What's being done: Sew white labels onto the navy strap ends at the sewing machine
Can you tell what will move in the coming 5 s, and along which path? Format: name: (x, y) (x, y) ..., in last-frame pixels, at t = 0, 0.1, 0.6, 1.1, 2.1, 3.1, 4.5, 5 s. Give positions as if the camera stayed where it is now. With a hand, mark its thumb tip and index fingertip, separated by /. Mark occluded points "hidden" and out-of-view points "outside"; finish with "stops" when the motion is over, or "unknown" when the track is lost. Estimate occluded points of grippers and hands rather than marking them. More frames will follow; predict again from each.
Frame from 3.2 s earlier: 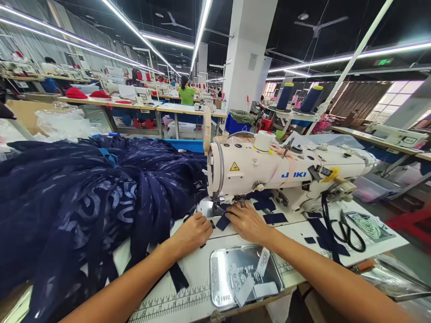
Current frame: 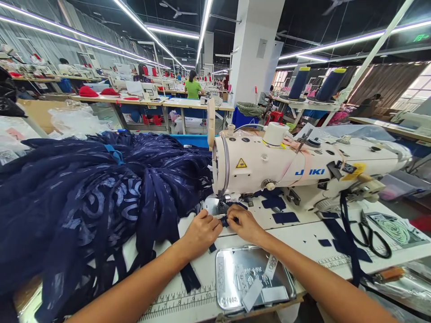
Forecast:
navy fabric strap: (220, 223) (220, 223) (221, 223) (220, 223) (219, 221) (222, 212) stops
white label: (220, 216) (220, 216) (220, 217) (220, 216) (219, 216) hidden (216, 200) (214, 201)
small navy fabric piece: (226, 221) (227, 220) (226, 221) (226, 213) (224, 213) (224, 207) stops
left hand: (219, 223)/(219, 228) (220, 223)/(219, 229) (220, 226)/(218, 231) (221, 226)/(216, 234) (220, 229)/(223, 232) (225, 217)/(227, 216) (212, 211)/(216, 208) (221, 215)/(219, 218)
right hand: (230, 219)/(233, 226) (230, 220)/(232, 226) (229, 221)/(224, 224) (232, 233)/(227, 229) (231, 227)/(224, 219) (240, 212)/(224, 208) (230, 217)/(222, 211) (233, 216)/(224, 214)

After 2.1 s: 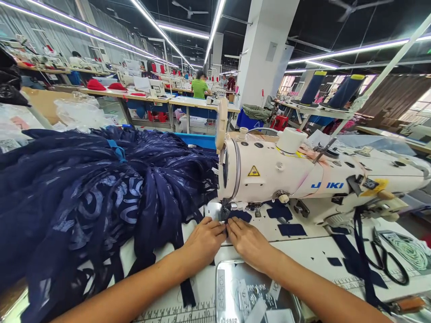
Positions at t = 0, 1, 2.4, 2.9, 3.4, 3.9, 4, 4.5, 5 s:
navy fabric strap: (222, 228) (225, 218) (221, 216) (224, 216) (218, 217) (222, 215) (223, 214) stops
white label: (222, 223) hidden (219, 206) (217, 206) (213, 207) (215, 205) (216, 204) (215, 205) (217, 201)
left hand: (223, 238)/(225, 241) (228, 224)/(231, 224) (215, 217)/(220, 214) (224, 221)/(222, 224) (204, 229)/(213, 218) (215, 228)/(221, 223) (217, 227)/(226, 222) (213, 226)/(227, 220) (211, 216)/(225, 213)
right hand: (234, 235)/(227, 227) (244, 220)/(228, 214) (234, 225)/(226, 217) (237, 224)/(228, 221) (237, 225)/(227, 223) (238, 225)/(228, 220) (238, 225)/(227, 220) (237, 225)/(227, 217) (234, 223)/(228, 211)

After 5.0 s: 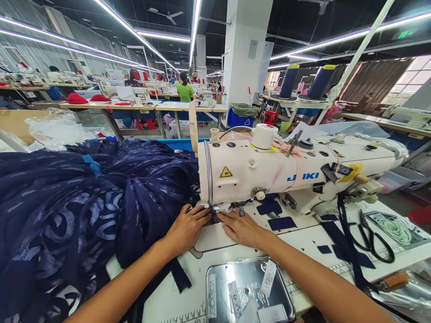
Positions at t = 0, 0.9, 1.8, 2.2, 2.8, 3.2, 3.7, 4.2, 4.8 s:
navy fabric strap: (213, 217) (211, 218) (210, 217) (211, 217) (211, 218) (212, 217) (207, 218) (198, 262) (194, 255)
small navy fabric piece: (216, 217) (221, 217) (220, 219) (218, 218) (223, 218) (224, 216) (224, 215) (225, 218) (225, 212)
left hand: (198, 222)/(213, 217) (204, 217)/(206, 215) (205, 215)/(206, 215) (206, 213)/(207, 213) (204, 214)/(207, 212) (204, 212)/(208, 212) (202, 209)/(204, 212) (202, 221)/(208, 215) (174, 248)/(171, 254)
right hand: (223, 226)/(216, 214) (237, 224)/(230, 225) (233, 228)/(227, 229) (226, 229)/(223, 229) (236, 219)/(231, 218) (234, 226)/(231, 220) (232, 224)/(234, 221) (235, 225)/(235, 227) (235, 220)/(234, 219)

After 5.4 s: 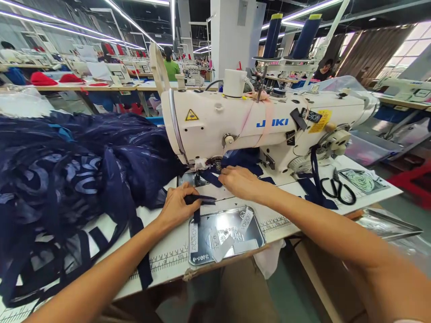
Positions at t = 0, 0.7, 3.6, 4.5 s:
black scissors: (337, 188) (337, 188) hidden (203, 217)
navy fabric strap: (198, 199) (194, 195) (170, 206) (160, 208)
left hand: (199, 199)/(200, 202) (198, 196)/(200, 199) (180, 195)/(180, 201) (167, 203)/(168, 208)
right hand: (225, 183)/(223, 185) (233, 241)/(228, 241) unknown

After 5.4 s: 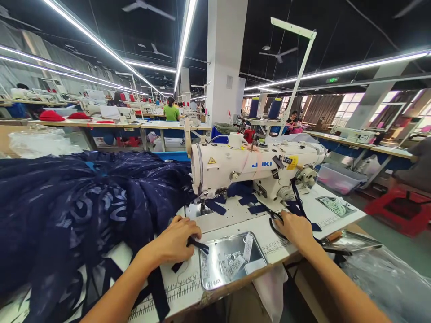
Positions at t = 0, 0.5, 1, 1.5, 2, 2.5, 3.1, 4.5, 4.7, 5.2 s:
navy fabric strap: (197, 243) (206, 230) (197, 222) (193, 225) (195, 225) (196, 225) (208, 215) (202, 223) stops
white label: hidden (240, 254) (242, 245) (198, 226) (200, 224) (204, 224) hidden (199, 218) stops
small navy fabric piece: (215, 207) (215, 207) (215, 207) (215, 207) (215, 207) (215, 207) (215, 207) (207, 220) stops
left hand: (188, 245)/(198, 244) (209, 227)/(210, 231) (206, 223)/(201, 231) (205, 220)/(202, 230) (206, 221)/(200, 229) (204, 226)/(202, 232) (206, 220)/(204, 227) (197, 226)/(196, 233) (198, 224)/(200, 229) (199, 225)/(200, 230)
right hand: (278, 218)/(282, 220) (245, 258)/(238, 257) (238, 226)/(238, 229) (206, 219)/(201, 215) (207, 215)/(211, 220) (213, 219)/(213, 220) (232, 194)/(231, 192) (210, 218)/(210, 222) (209, 218)/(209, 223) (209, 219)/(207, 223)

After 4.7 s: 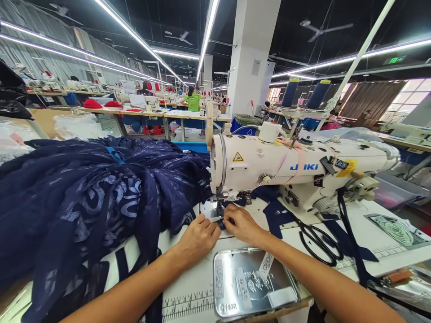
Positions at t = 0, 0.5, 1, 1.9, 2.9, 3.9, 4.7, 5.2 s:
navy fabric strap: (219, 224) (219, 225) (219, 226) (221, 220) (223, 213) (213, 213) (218, 209) (217, 207)
white label: (215, 219) (215, 220) (216, 221) hidden hidden (214, 204) (212, 203) (212, 200)
small navy fabric piece: (224, 223) (224, 222) (222, 220) (221, 209) (223, 207) (221, 209) (223, 205) (222, 205)
left hand: (214, 228)/(215, 234) (214, 229)/(215, 234) (214, 231)/(213, 238) (215, 233)/(219, 236) (221, 221)/(224, 222) (202, 215)/(213, 210) (210, 234)/(220, 219) (208, 223)/(219, 216)
right hand: (226, 221)/(226, 227) (225, 223)/(223, 226) (227, 228)/(217, 231) (231, 221)/(223, 220) (234, 214)/(223, 209) (225, 224)/(221, 215) (231, 218)/(223, 217) (228, 219)/(222, 215)

